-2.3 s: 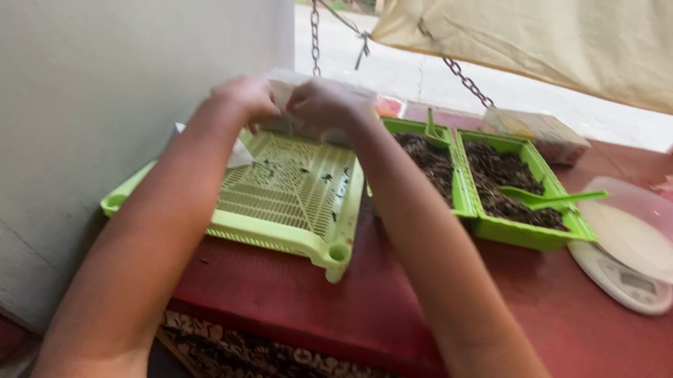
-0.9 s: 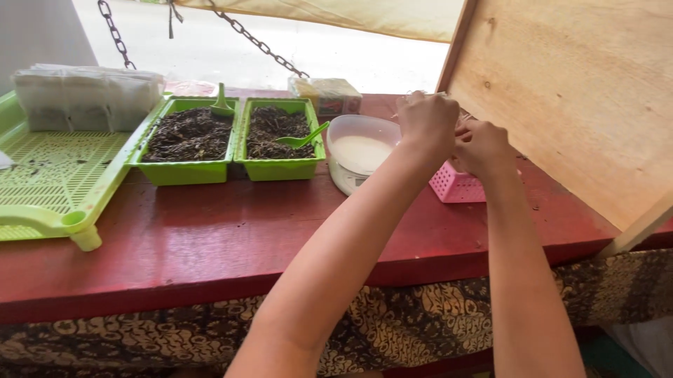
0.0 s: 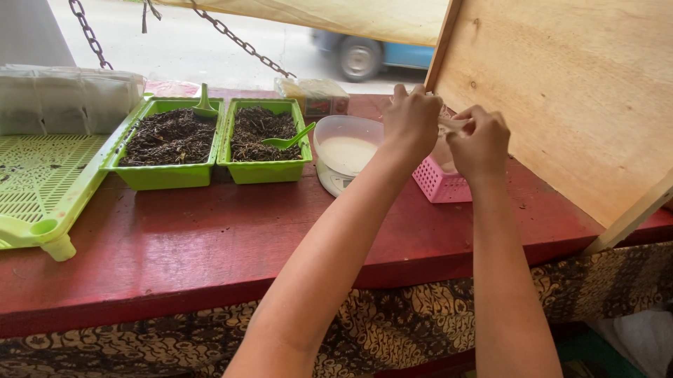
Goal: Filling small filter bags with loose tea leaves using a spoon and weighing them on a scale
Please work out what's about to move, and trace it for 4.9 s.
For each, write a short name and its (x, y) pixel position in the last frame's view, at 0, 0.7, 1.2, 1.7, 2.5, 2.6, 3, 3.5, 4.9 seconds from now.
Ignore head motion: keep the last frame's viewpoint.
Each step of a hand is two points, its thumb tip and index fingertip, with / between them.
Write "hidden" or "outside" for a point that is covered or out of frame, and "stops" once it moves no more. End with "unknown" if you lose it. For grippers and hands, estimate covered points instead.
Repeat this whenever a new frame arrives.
white drawstring filter bag: (424, 101) (375, 94) (231, 76) (236, 95) (246, 114) (245, 117) (238, 103) (237, 113) (243, 127)
left hand: (429, 121)/(432, 111) (355, 76)/(358, 76) (216, 89)/(209, 92) (239, 112)/(227, 108) (244, 111)/(233, 99) (248, 105)/(237, 104) (236, 109)/(229, 113) (257, 148)/(235, 65) (260, 151)/(237, 116)
right hand: (454, 136)/(456, 125) (404, 71)/(404, 66) (258, 85)/(246, 70) (249, 98)/(243, 91) (259, 109)/(260, 97) (256, 111)/(257, 100) (259, 109)/(247, 106) (260, 99)/(255, 105) (262, 129)/(252, 115)

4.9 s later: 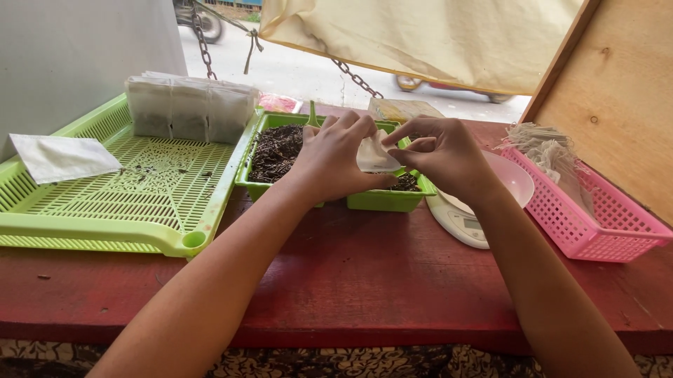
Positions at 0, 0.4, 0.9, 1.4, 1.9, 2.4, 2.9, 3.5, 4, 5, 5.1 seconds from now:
white drawstring filter bag: (375, 152) (374, 155) (367, 157) (366, 156) (364, 155) (380, 148) (381, 149) (381, 152) (380, 156) (366, 137) (364, 137)
left hand: (395, 180)/(370, 139) (376, 129)/(385, 122) (371, 124)/(381, 124) (362, 125)/(375, 119) (339, 123)/(345, 103) (405, 186)/(391, 110) (387, 172)/(386, 126) (385, 168)/(381, 136) (392, 174)/(384, 142) (370, 152)/(371, 127) (366, 152)/(369, 127)
right hand: (394, 156)/(386, 141) (395, 150)/(386, 140) (393, 154)/(381, 145) (391, 156)/(383, 147) (391, 158)/(383, 146) (397, 149)/(389, 135) (390, 153)/(392, 141) (384, 154)/(388, 145) (384, 159)/(385, 145) (394, 142)/(395, 134) (396, 152)/(404, 141)

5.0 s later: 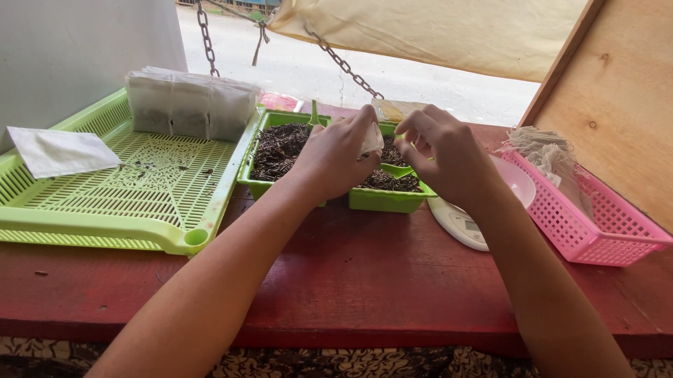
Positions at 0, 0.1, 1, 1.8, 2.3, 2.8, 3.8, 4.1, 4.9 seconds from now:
white drawstring filter bag: (371, 139) (369, 138) (351, 129) (342, 127) (355, 139) (355, 140) (345, 135) stops
green plastic spoon: (402, 171) (402, 171) (395, 144) (386, 166) (395, 170) (391, 172) (396, 153) (401, 163) (379, 168)
left hand: (375, 154)/(376, 129) (371, 154)/(374, 130) (350, 145)/(353, 121) (344, 138)/(342, 117) (357, 153)/(354, 134) (356, 156)/(355, 133) (345, 147)/(344, 135) stops
right hand: (400, 145)/(400, 137) (400, 154)/(408, 144) (408, 139)/(408, 143) (399, 157)/(388, 155) (402, 165)/(397, 166) (398, 172)/(400, 172) (408, 153)/(405, 145) (418, 160)/(412, 153) (380, 170)/(381, 166)

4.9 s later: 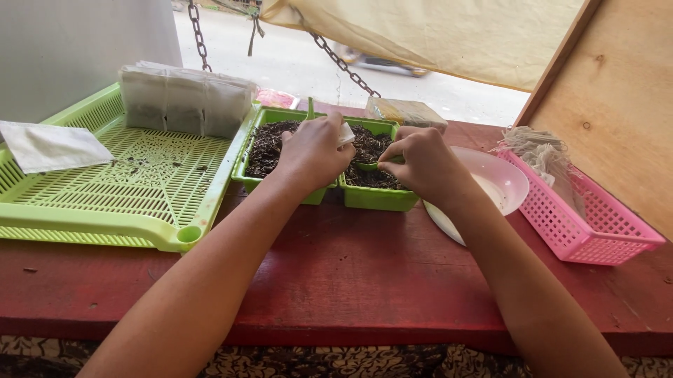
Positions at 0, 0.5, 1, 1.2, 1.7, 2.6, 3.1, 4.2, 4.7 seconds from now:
white drawstring filter bag: (345, 133) (345, 134) (350, 140) (352, 142) (360, 147) (365, 144) (367, 129) (362, 135) (408, 109)
green plastic spoon: (376, 165) (388, 149) (410, 144) (410, 145) (397, 152) (392, 134) (400, 109) (385, 173) (385, 173)
left hand: (346, 146)/(343, 133) (347, 145)/(342, 133) (354, 152)/(348, 138) (354, 153)/(351, 139) (365, 168)/(360, 145) (373, 158)/(368, 131) (384, 139)/(382, 129) (382, 98)/(393, 97) (397, 125)/(391, 119)
right hand: (378, 167)/(378, 164) (398, 150)/(398, 143) (424, 144)/(423, 128) (424, 141)/(421, 126) (411, 147)/(408, 129) (393, 141)/(395, 126) (420, 117)/(430, 113) (390, 142)/(382, 123) (393, 126)/(400, 107)

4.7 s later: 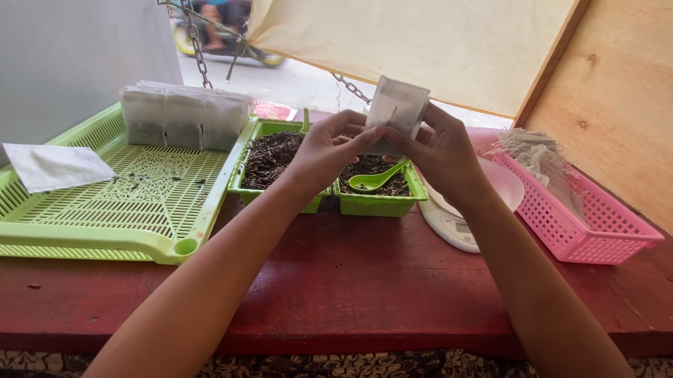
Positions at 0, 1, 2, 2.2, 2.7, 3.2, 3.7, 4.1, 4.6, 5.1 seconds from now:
white drawstring filter bag: (394, 116) (380, 109) (381, 108) (382, 106) (390, 115) (382, 114) (382, 119) (373, 121) (375, 127) (373, 137)
left hand: (384, 132)/(379, 125) (370, 136)/(370, 120) (373, 140)/(372, 131) (377, 138)/(374, 131) (377, 143)/(375, 129) (365, 131)/(366, 124) (377, 146)/(371, 130) (370, 140)/(367, 126) (372, 135)/(368, 122) (369, 133)/(366, 131)
right hand: (379, 133)/(386, 113) (382, 143)/(388, 132) (385, 139)/(386, 131) (384, 138)/(385, 133) (376, 149)/(384, 131) (369, 152)/(380, 131) (376, 154)/(377, 130) (377, 147)/(381, 138) (382, 144)/(392, 146) (376, 138)/(377, 133)

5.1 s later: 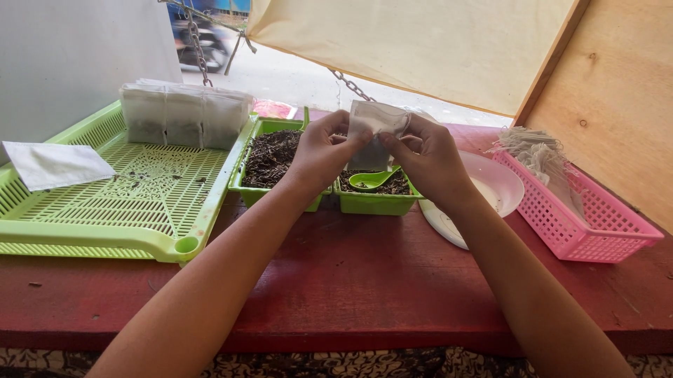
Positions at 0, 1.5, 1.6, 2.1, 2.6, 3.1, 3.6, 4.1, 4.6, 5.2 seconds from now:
white drawstring filter bag: (373, 135) (377, 137) (378, 140) (388, 129) (379, 118) (388, 115) (383, 118) stops
right hand: (376, 136)/(377, 132) (389, 134)/(388, 126) (383, 135)/(385, 126) (390, 129)/(403, 110) (378, 125)/(381, 130) (385, 125)/(389, 119) (382, 132)/(379, 127) (382, 141)/(376, 133) (384, 138)/(378, 133) (380, 135)/(376, 131)

